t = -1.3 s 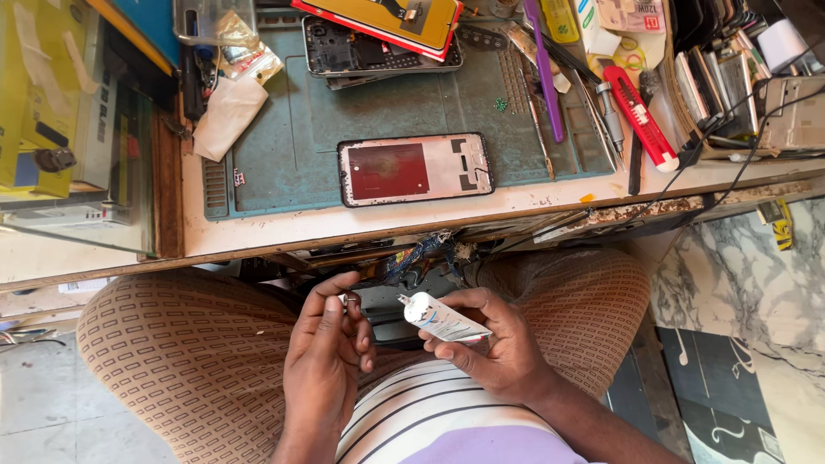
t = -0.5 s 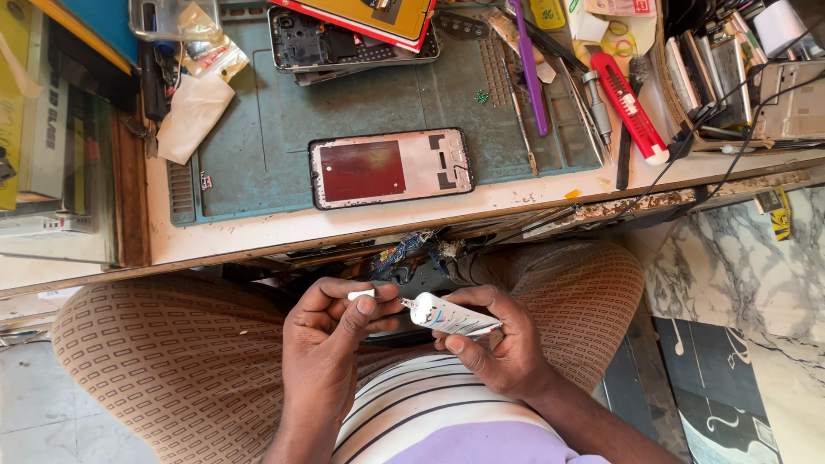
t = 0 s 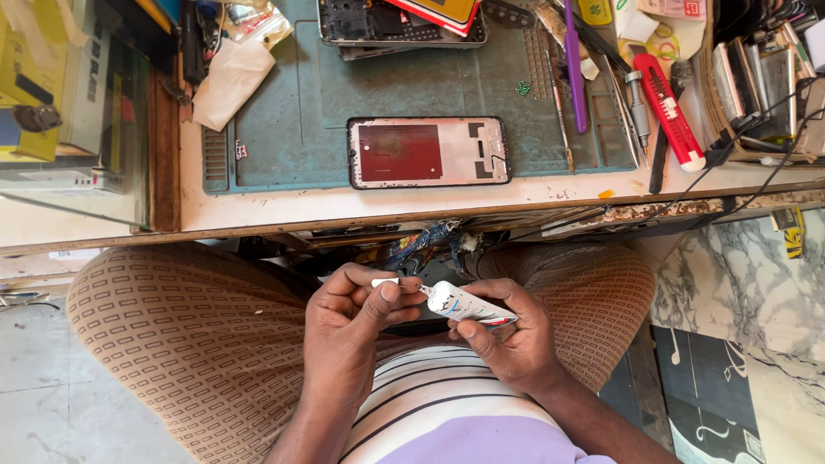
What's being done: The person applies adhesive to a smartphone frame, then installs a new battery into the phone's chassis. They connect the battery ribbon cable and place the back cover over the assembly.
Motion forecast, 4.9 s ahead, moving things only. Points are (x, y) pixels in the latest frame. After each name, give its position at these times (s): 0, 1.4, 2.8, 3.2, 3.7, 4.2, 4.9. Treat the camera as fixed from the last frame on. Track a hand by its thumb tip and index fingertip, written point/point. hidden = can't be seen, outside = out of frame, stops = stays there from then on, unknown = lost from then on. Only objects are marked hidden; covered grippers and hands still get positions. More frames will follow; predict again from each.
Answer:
small white tube cap: (384, 282) (380, 291) (381, 295) (380, 295) (382, 297) (416, 312) (424, 307)
left hand: (389, 284)/(393, 286) (394, 288)/(395, 289) (395, 291)/(395, 294) (399, 293)/(395, 293) (401, 297)/(394, 299) (424, 321)/(437, 296) (418, 302)/(408, 306)

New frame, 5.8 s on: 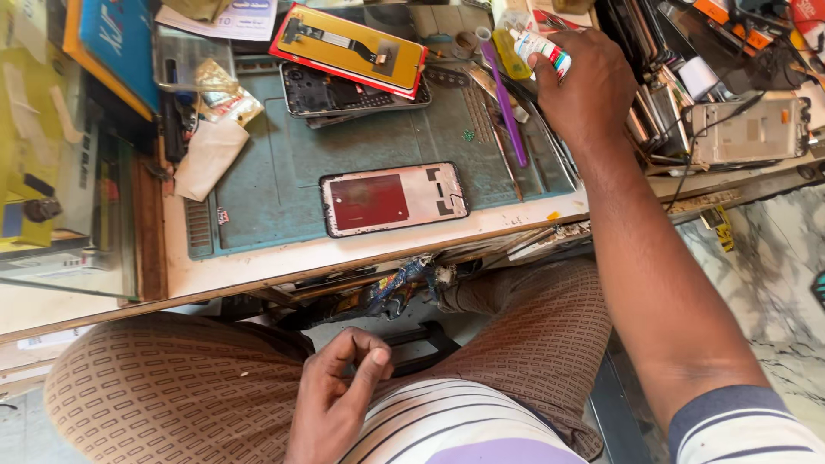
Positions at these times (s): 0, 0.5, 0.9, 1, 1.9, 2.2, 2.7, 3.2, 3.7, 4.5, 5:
white glue tube: (541, 52) (544, 74) stops
phone screen with yellow back: (351, 49) (351, 49) (351, 49) (351, 49) (351, 43) (355, 48) (382, 37) (448, 245) (516, 293) (559, 321) (586, 312)
left hand: (382, 350)/(381, 364) (380, 341)/(364, 379) (375, 346)/(349, 381) (386, 355)/(345, 385) (385, 361)/(358, 393) (389, 368)/(389, 358) (369, 347)/(377, 341) (305, 259)/(356, 237) (416, 282)/(439, 287) (528, 365)/(517, 298) (512, 350)/(498, 342)
right hand: (537, 64)/(553, 42) (492, 132)/(504, 141) (443, 174)/(464, 176) (438, 153)/(452, 150) (403, 106)/(413, 22) (405, 110)/(415, 25) (417, 102)/(429, 21) (512, 309)/(515, 203) (556, 366)/(653, 215) (537, 376)/(554, 263) (562, 376)/(568, 251)

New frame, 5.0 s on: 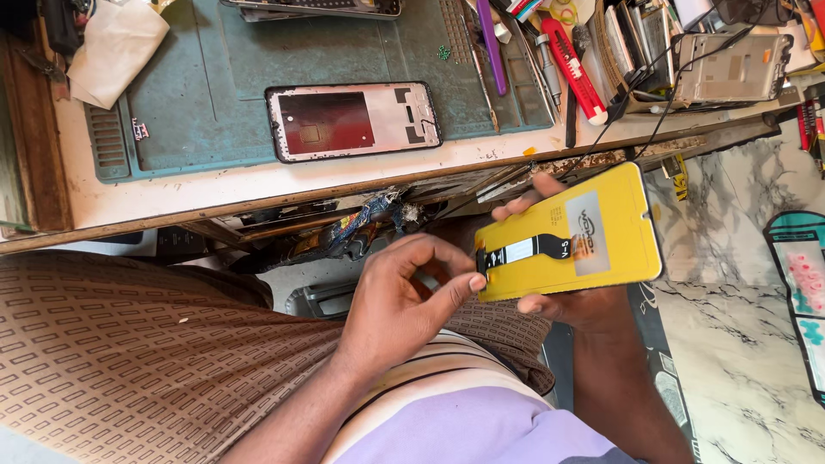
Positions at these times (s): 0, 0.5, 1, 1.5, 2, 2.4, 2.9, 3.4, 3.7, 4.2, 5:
smartphone frame: (353, 121) (353, 121) (353, 121) (353, 121) (353, 121) (375, 116) (394, 84) (401, 106) (405, 116) (409, 125) (416, 147)
phone screen with yellow back: (567, 237) (552, 256) (558, 254) (569, 231) (622, 224) (610, 210) (651, 110) (633, 91) (569, 109) (536, 127) (477, 137)
left hand: (479, 283)/(464, 276) (471, 271)/(461, 272) (475, 279)/(466, 243) (468, 284)/(454, 215) (307, 188)/(252, 63) (318, 177)/(284, 73) (375, 128)/(322, 8) (361, 163)/(332, 13) (359, 179)/(334, 28) (376, 198)/(350, 21) (389, 174)/(370, 34)
right hand: (530, 306)/(543, 182) (506, 317)/(539, 190) (508, 316)/(539, 181) (535, 303)/(557, 196) (570, 293)/(611, 171) (560, 280)/(603, 165) (587, 200)/(623, 96) (565, 195)/(619, 49) (537, 206)/(575, 66) (523, 223)/(540, 81) (496, 230)/(478, 107)

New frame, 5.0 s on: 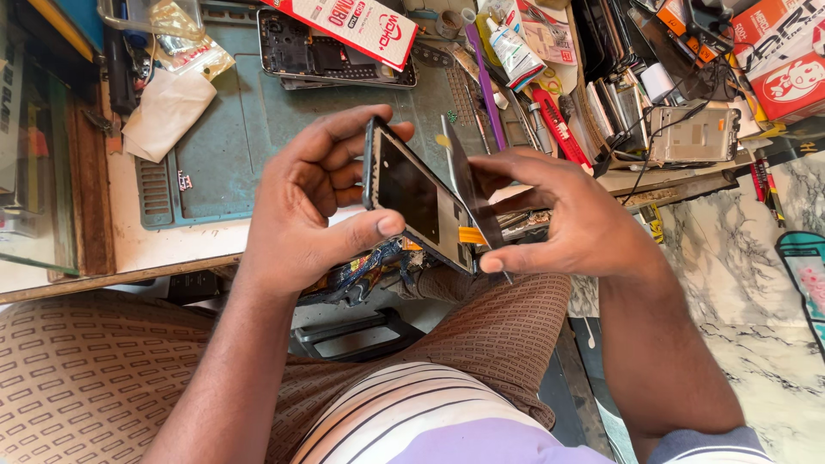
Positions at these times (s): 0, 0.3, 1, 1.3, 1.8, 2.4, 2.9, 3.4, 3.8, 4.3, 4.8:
smartphone frame: (419, 201) (414, 200) (410, 201) (407, 202) (401, 209) (399, 216) (402, 221) (399, 228) (394, 227) (367, 220) (369, 221)
phone screen with yellow back: (472, 193) (459, 184) (437, 184) (431, 189) (419, 192) (409, 200) (405, 203) (406, 209) (400, 208) (379, 204) (381, 205)
left hand: (398, 226)/(380, 110) (394, 206)/(376, 115) (393, 203)/(374, 118) (394, 204)/(375, 119) (385, 197)/(369, 123) (383, 196)/(369, 126) (384, 201)/(368, 131) (386, 212)/(370, 126) (379, 229)/(369, 117) (296, 174)/(335, 114) (304, 176)/(342, 110)
right hand: (491, 272)/(471, 165) (468, 251)/(458, 152) (452, 258)/(441, 156) (446, 263)/(434, 160) (436, 263)/(422, 163) (430, 269)/(415, 170) (423, 274)/(408, 170) (421, 273)/(403, 170) (418, 280)/(422, 170) (485, 269)/(439, 196) (480, 266)/(440, 197)

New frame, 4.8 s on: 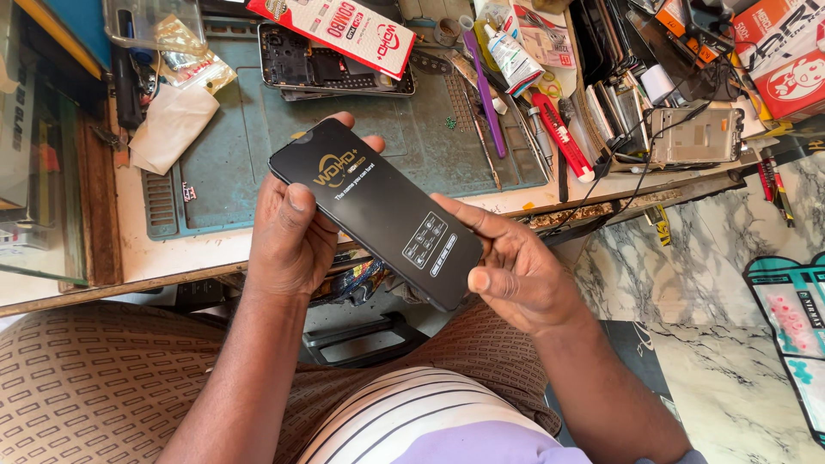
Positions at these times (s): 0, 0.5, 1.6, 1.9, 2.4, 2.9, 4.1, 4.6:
smartphone frame: (367, 232) (374, 225) (397, 237) (401, 244) (407, 263) (434, 273) (523, 251) (532, 252)
phone screen with yellow back: (379, 217) (382, 210) (400, 230) (404, 238) (410, 257) (435, 269) (523, 248) (532, 250)
left hand: (301, 192)/(341, 122) (293, 170)/(341, 129) (359, 236)/(374, 123) (387, 207)/(389, 134) (389, 211)/(411, 154) (416, 217)/(429, 238) (433, 258)/(384, 201) (396, 264)/(398, 294)
right hand: (478, 278)/(439, 206) (451, 268)/(467, 229) (459, 281)/(431, 269) (443, 301)/(425, 281) (461, 309)/(473, 233) (469, 304)/(458, 281) (533, 293)/(531, 271) (540, 296)/(536, 269)

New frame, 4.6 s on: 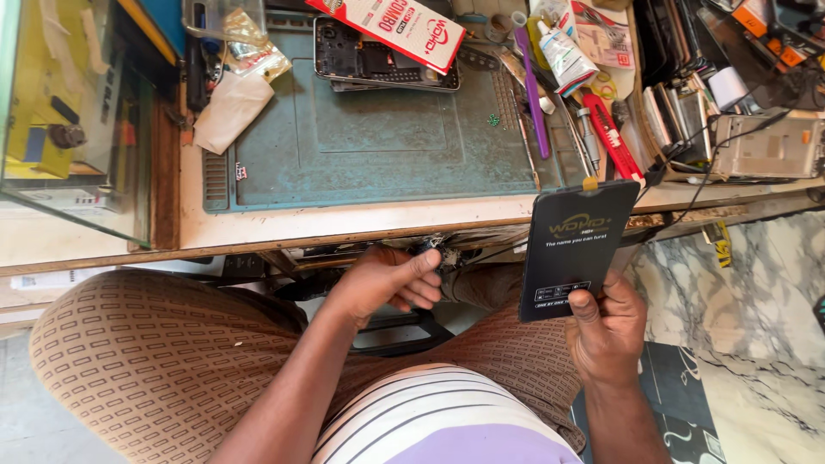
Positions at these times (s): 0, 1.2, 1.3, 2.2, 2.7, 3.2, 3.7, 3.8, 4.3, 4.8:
smartphone frame: (574, 253) (546, 245) (535, 245) (495, 254) (492, 282) (497, 268) (486, 278) (485, 278) (492, 288) (488, 286)
phone screen with yellow back: (574, 250) (546, 242) (535, 242) (495, 250) (506, 273) (501, 265) (495, 280) (496, 281) (502, 290) (500, 288)
left hand: (433, 253)/(432, 284) (443, 292)/(440, 279) (452, 282)/(447, 245) (452, 238)/(451, 208) (386, 240)/(452, 250) (439, 268)/(408, 191) (437, 276)/(407, 186) (436, 277)/(405, 189) (444, 293)/(411, 205) (441, 297)/(410, 207)
right hand: (578, 298)/(577, 270) (558, 292)/(555, 270) (550, 289)/(548, 266) (522, 287)/(530, 263) (558, 268)/(554, 265) (537, 288)/(608, 234) (558, 273)/(540, 232) (554, 271)/(540, 233) (558, 269)/(547, 240) (566, 272)/(555, 244)

